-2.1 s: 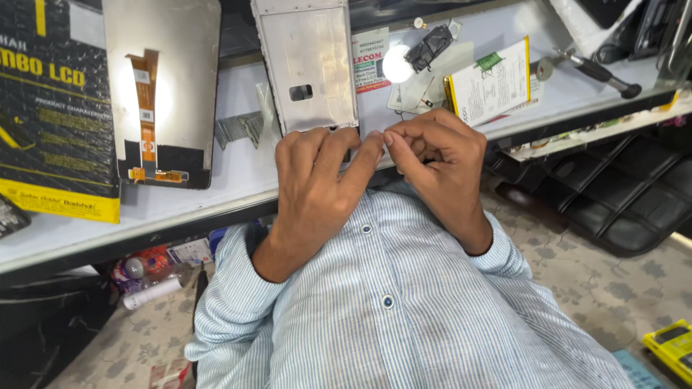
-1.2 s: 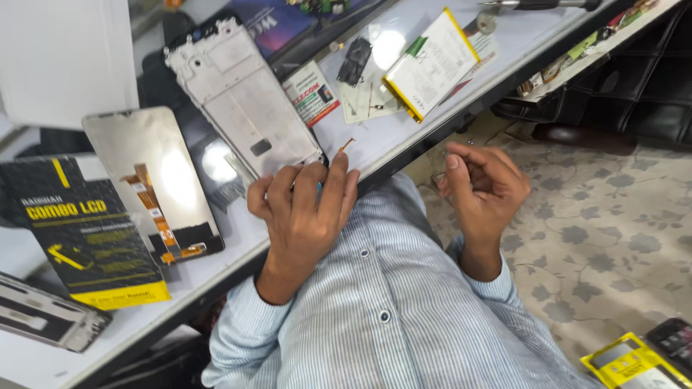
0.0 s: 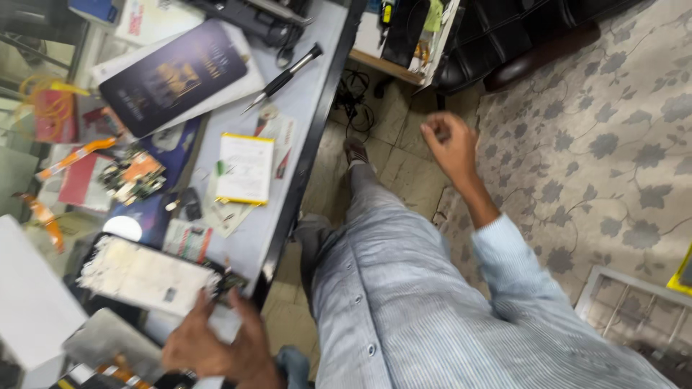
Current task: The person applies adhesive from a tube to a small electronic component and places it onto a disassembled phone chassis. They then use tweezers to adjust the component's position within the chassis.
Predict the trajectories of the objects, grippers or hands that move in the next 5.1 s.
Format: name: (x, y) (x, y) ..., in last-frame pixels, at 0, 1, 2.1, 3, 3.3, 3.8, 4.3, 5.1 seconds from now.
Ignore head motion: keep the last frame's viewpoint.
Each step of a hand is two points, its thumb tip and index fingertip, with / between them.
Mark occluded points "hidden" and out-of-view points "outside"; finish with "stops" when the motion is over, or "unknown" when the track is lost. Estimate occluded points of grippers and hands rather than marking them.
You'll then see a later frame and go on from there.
blue and white adhesive tube: hidden hidden outside outside (478, 7) (418, 212) outside (286, 375)
small white tube cap: hidden hidden hidden (376, 76) (398, 106) (377, 241) hidden hidden
silver phone chassis: (149, 277) (149, 277) (149, 277) (149, 277) (149, 277) (149, 277) (149, 277) (154, 350)
left hand: (231, 294)/(206, 301) (237, 191)/(203, 204) (304, 104)/(298, 102) (377, 114)/(363, 84) (403, 113)/(395, 87) (384, 249)/(368, 239) (304, 365)/(295, 366) outside
right hand: (423, 126)/(431, 121) (397, 129)/(400, 127) (460, 109)/(464, 97) (394, 65)/(387, 45) (421, 115)/(419, 78) (436, 209)/(416, 189) (367, 327)/(345, 301) (303, 363)/(292, 319)

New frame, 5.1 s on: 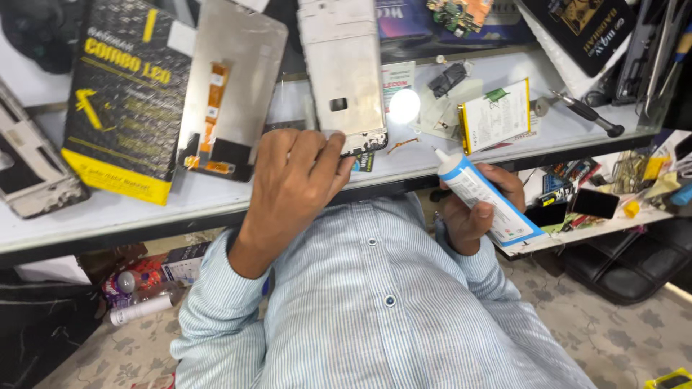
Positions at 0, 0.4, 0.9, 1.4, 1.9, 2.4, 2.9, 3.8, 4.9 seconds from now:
blue and white adhesive tube: (487, 199) (467, 188) (455, 165) (430, 163) (450, 166) (428, 165) (428, 165) (440, 160) (451, 159)
silver phone chassis: (344, 67) (309, 60) (347, 74) stops
left hand: (348, 161)/(338, 135) (348, 152)/(328, 131) (358, 148)/(337, 121) (362, 142)/(342, 113) (363, 141)/(344, 116) stops
right hand: (488, 206)/(488, 170) (468, 198)/(469, 155) (434, 165)/(445, 135) (415, 166)/(423, 134) (437, 170)/(442, 137) (411, 167)/(419, 137) (412, 166)/(421, 137) (423, 159)/(434, 131) (434, 158)/(443, 130)

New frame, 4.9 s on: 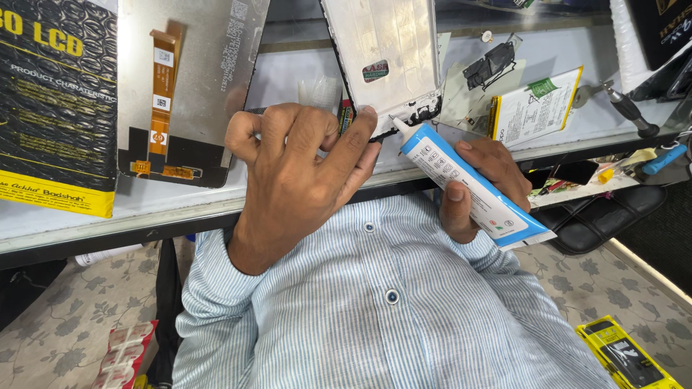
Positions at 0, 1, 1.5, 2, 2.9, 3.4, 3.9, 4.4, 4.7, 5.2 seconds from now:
blue and white adhesive tube: (475, 187) (480, 188) (482, 189) (488, 189) (492, 190) (509, 194) (505, 195) (537, 179) (542, 169) (539, 169)
left hand: (371, 147)/(362, 119) (374, 149)/(365, 119) (375, 147)/(368, 115) (376, 148)/(368, 116) (376, 148)/(369, 117) (378, 152)/(370, 116) (376, 153)/(366, 117) (337, 135)/(348, 114) (348, 176)/(346, 165) (383, 179)/(383, 165)
right hand: (456, 181)/(466, 148) (463, 185)/(476, 152) (466, 183)/(477, 150) (471, 185)/(483, 153) (483, 181)/(494, 154) (512, 194)/(515, 160) (504, 197)/(507, 158) (577, 194)/(536, 148) (587, 183)/(535, 145) (579, 182)/(525, 150)

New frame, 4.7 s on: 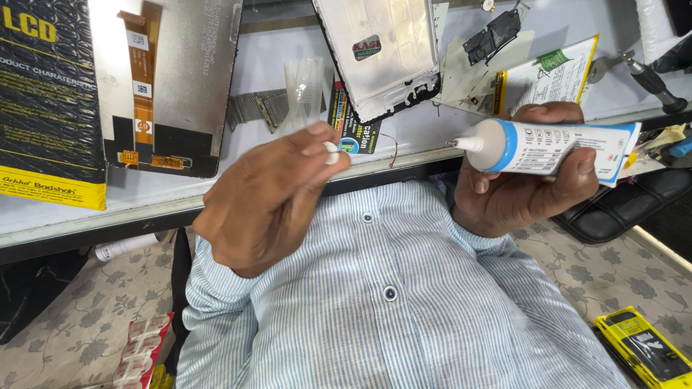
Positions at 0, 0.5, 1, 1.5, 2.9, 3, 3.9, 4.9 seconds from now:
blue and white adhesive tube: (549, 148) (545, 148) (539, 170) (520, 156) (482, 163) (485, 163) (528, 168) (533, 171)
small white tube cap: (331, 152) (342, 156) (354, 159) (362, 167) (336, 146) (337, 146) (385, 176) (390, 190)
left hand: (334, 162)/(327, 149) (370, 163)/(364, 147) (358, 162)/(351, 143) (369, 170)/(360, 150) (337, 145)/(330, 133) (338, 145)/(331, 133) (396, 181)/(383, 156) (399, 201)/(394, 172)
right hand: (600, 162)/(541, 122) (590, 161)/(530, 128) (555, 169)/(525, 134) (556, 166)/(505, 130) (463, 156)/(473, 124) (467, 156)/(476, 125) (575, 178)/(520, 143) (573, 177)/(518, 145)

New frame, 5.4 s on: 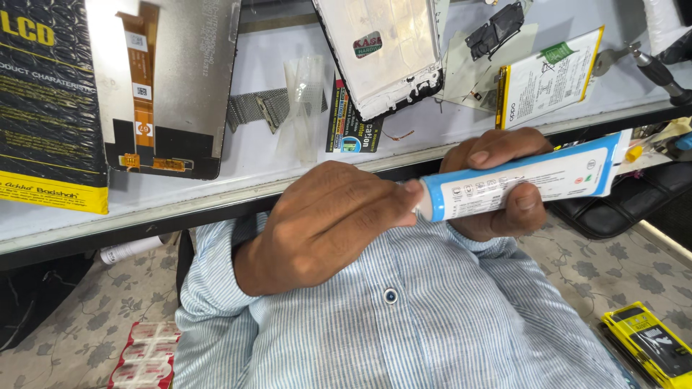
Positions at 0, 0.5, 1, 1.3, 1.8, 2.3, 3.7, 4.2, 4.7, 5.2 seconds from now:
blue and white adhesive tube: (519, 184) (641, 48) (570, 21) (569, 18) outside outside outside outside hidden hidden
small orange flex cable: (399, 136) (399, 136) (399, 136) (406, 132) (409, 154) hidden (425, 134) (400, 121) (404, 145) (403, 182)
left hand: (414, 223)/(417, 191) (402, 179)/(389, 137) (381, 152)/(391, 135) (389, 141)/(390, 134) (406, 151)/(387, 145) (372, 158)/(363, 156) (401, 152)/(404, 137) (369, 158)/(352, 147) (401, 173)/(393, 136) (401, 183)/(408, 159)
right hand: (531, 190)/(486, 160) (682, 91)/(614, 35) outside/(534, 1) outside outside outside (430, 130)/(436, 116) (423, 123)/(427, 103) (410, 145)/(418, 130) (414, 169)/(422, 147)

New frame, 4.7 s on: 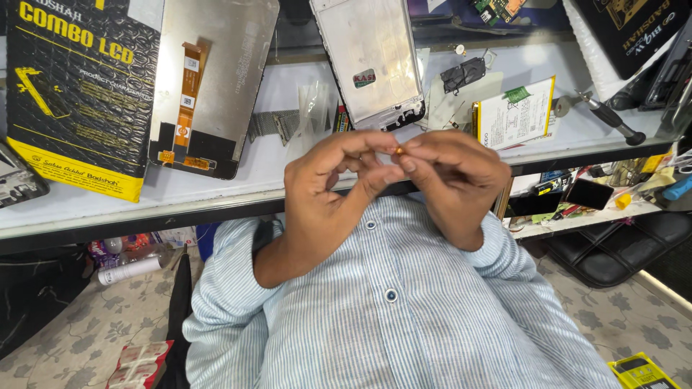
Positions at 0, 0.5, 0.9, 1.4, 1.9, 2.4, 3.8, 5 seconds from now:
small orange flex cable: (398, 151) (396, 180) (394, 172) (385, 165) (376, 129) (362, 131) (367, 123) (380, 113)
silver phone chassis: (368, 57) (368, 57) (368, 57) (368, 57) (368, 57) (355, 45) (371, 64) (371, 64)
left hand: (394, 173)/(388, 143) (395, 181)/(400, 162) (387, 191)/(386, 167) (378, 171)/(371, 148) (339, 158)/(329, 140) (348, 159)/(353, 138) (348, 148)/(355, 126) (352, 149)/(359, 123)
right hand: (404, 157)/(410, 143) (406, 173)/(412, 152) (404, 176)/(415, 160) (396, 170)/(404, 148) (392, 132)/(402, 116) (375, 124)/(391, 113) (377, 121)/(391, 109) (397, 118)/(407, 114)

